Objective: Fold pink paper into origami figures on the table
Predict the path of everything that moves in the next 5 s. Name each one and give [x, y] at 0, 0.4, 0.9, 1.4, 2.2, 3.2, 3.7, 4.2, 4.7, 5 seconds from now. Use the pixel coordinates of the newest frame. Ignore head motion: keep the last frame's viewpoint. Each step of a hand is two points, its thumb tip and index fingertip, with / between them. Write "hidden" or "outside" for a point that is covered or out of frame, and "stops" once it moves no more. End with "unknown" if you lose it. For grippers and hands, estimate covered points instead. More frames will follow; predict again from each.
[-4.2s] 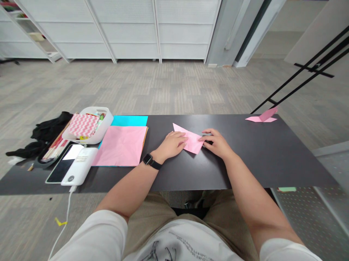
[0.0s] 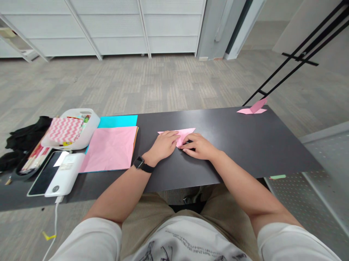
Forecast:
pink origami paper: [181, 136] [182, 136] [182, 135] [182, 135] [182, 135] [182, 135] [183, 135] [183, 134] [183, 125] [180, 123]
left hand: [177, 141]/[182, 137] [178, 142]/[182, 138] [181, 147]/[182, 138] [182, 146]/[182, 138] [181, 146]/[182, 138] [181, 146]/[182, 137] [181, 147]/[183, 138] [180, 142]/[178, 125] [178, 132]/[173, 125] [177, 132]/[171, 124]
right hand: [184, 150]/[179, 151] [184, 148]/[181, 150] [185, 146]/[183, 148] [190, 140]/[186, 140] [197, 129]/[195, 128] [195, 133]/[192, 132] [192, 133]/[189, 126] [196, 132]/[197, 133] [197, 128]/[198, 130] [193, 131]/[194, 127]

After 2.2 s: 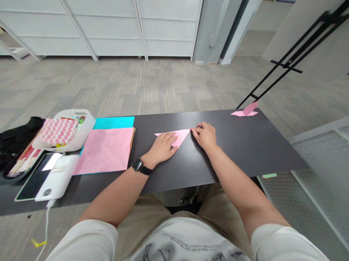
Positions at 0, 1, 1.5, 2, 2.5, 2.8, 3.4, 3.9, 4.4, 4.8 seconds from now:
pink origami paper: [179, 136] [179, 136] [179, 136] [180, 136] [180, 126] [177, 125] [178, 126] [188, 120] [177, 128] [175, 129]
left hand: [178, 147]/[179, 139] [178, 147]/[178, 139] [178, 148]/[180, 139] [177, 143]/[174, 126] [175, 134]/[170, 126] [173, 133]/[168, 125] [172, 132]/[168, 124] [161, 123]/[155, 117] [160, 121]/[169, 124] [161, 123]/[164, 123]
right hand: [193, 130]/[191, 130] [191, 134]/[188, 133] [188, 134]/[186, 128] [192, 133]/[193, 134] [193, 129]/[194, 131] [189, 132]/[191, 129] [178, 128]/[182, 131] [187, 124]/[187, 126] [183, 128]/[178, 127] [179, 131]/[174, 130]

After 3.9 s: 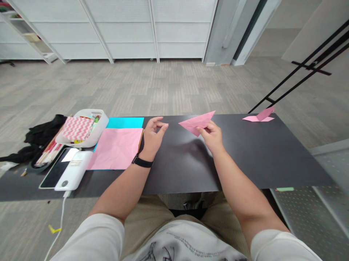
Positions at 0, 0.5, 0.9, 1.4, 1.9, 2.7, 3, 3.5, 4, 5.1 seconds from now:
pink origami paper: [197, 123] [185, 132] [183, 132] [179, 131] [180, 132] [183, 136] [188, 138] [189, 143] [188, 139] [182, 156]
left hand: [169, 126]/[164, 119] [169, 124]/[177, 127] [169, 126]/[172, 126] [166, 123]/[169, 125] [167, 124]/[170, 125] [171, 126]/[173, 127] [177, 130]/[179, 131] [180, 132]/[183, 133] [178, 132]/[178, 130] [182, 137]/[181, 135]
right hand: [196, 128]/[196, 130] [191, 132]/[186, 130] [187, 135]/[182, 133] [189, 134]/[183, 131] [189, 135]/[183, 130] [190, 136]/[186, 128] [191, 134]/[186, 129] [187, 138]/[192, 117] [194, 131]/[197, 117] [185, 145]/[180, 135]

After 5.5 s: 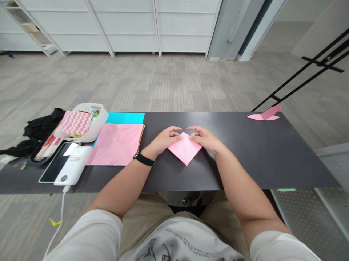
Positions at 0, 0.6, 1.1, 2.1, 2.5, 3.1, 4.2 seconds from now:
left hand: [184, 138]/[182, 131] [182, 140]/[184, 135] [180, 138]/[185, 132] [171, 153]/[176, 147] [178, 140]/[182, 134] [182, 142]/[187, 137] [178, 139]/[183, 137]
right hand: [188, 140]/[187, 130] [193, 139]/[189, 132] [190, 139]/[184, 134] [190, 139]/[186, 133] [189, 139]/[185, 132] [189, 138]/[187, 134] [194, 128]/[189, 126]

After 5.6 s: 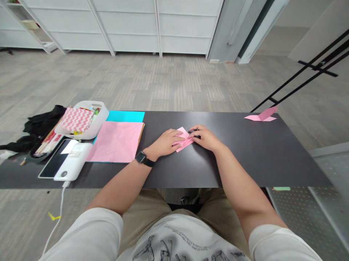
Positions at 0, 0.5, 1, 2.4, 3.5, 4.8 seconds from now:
left hand: [181, 145]/[186, 141] [179, 146]/[182, 149] [180, 147]/[183, 151] [183, 147]/[188, 143] [184, 148]/[187, 143] [183, 145]/[187, 141]
right hand: [192, 138]/[187, 139] [193, 138]/[189, 139] [193, 136]/[191, 137] [188, 134]/[189, 134] [187, 134]/[187, 127] [185, 143]/[188, 122]

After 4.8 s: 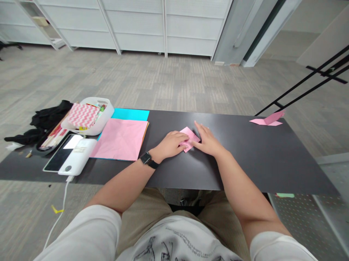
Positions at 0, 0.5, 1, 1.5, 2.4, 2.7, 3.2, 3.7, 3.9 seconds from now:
left hand: [187, 146]/[191, 141] [188, 149]/[190, 140] [188, 150]/[192, 143] [188, 148]/[193, 141] [185, 153]/[187, 153] [182, 145]/[190, 143] [181, 142]/[188, 142] [171, 132]/[179, 129] [172, 134]/[178, 132]
right hand: [189, 144]/[192, 123] [189, 140]/[195, 123] [194, 133]/[200, 122] [194, 134]/[198, 123] [193, 134]/[198, 123] [192, 137]/[196, 125] [184, 146]/[189, 126] [189, 140]/[192, 133] [191, 139]/[192, 134]

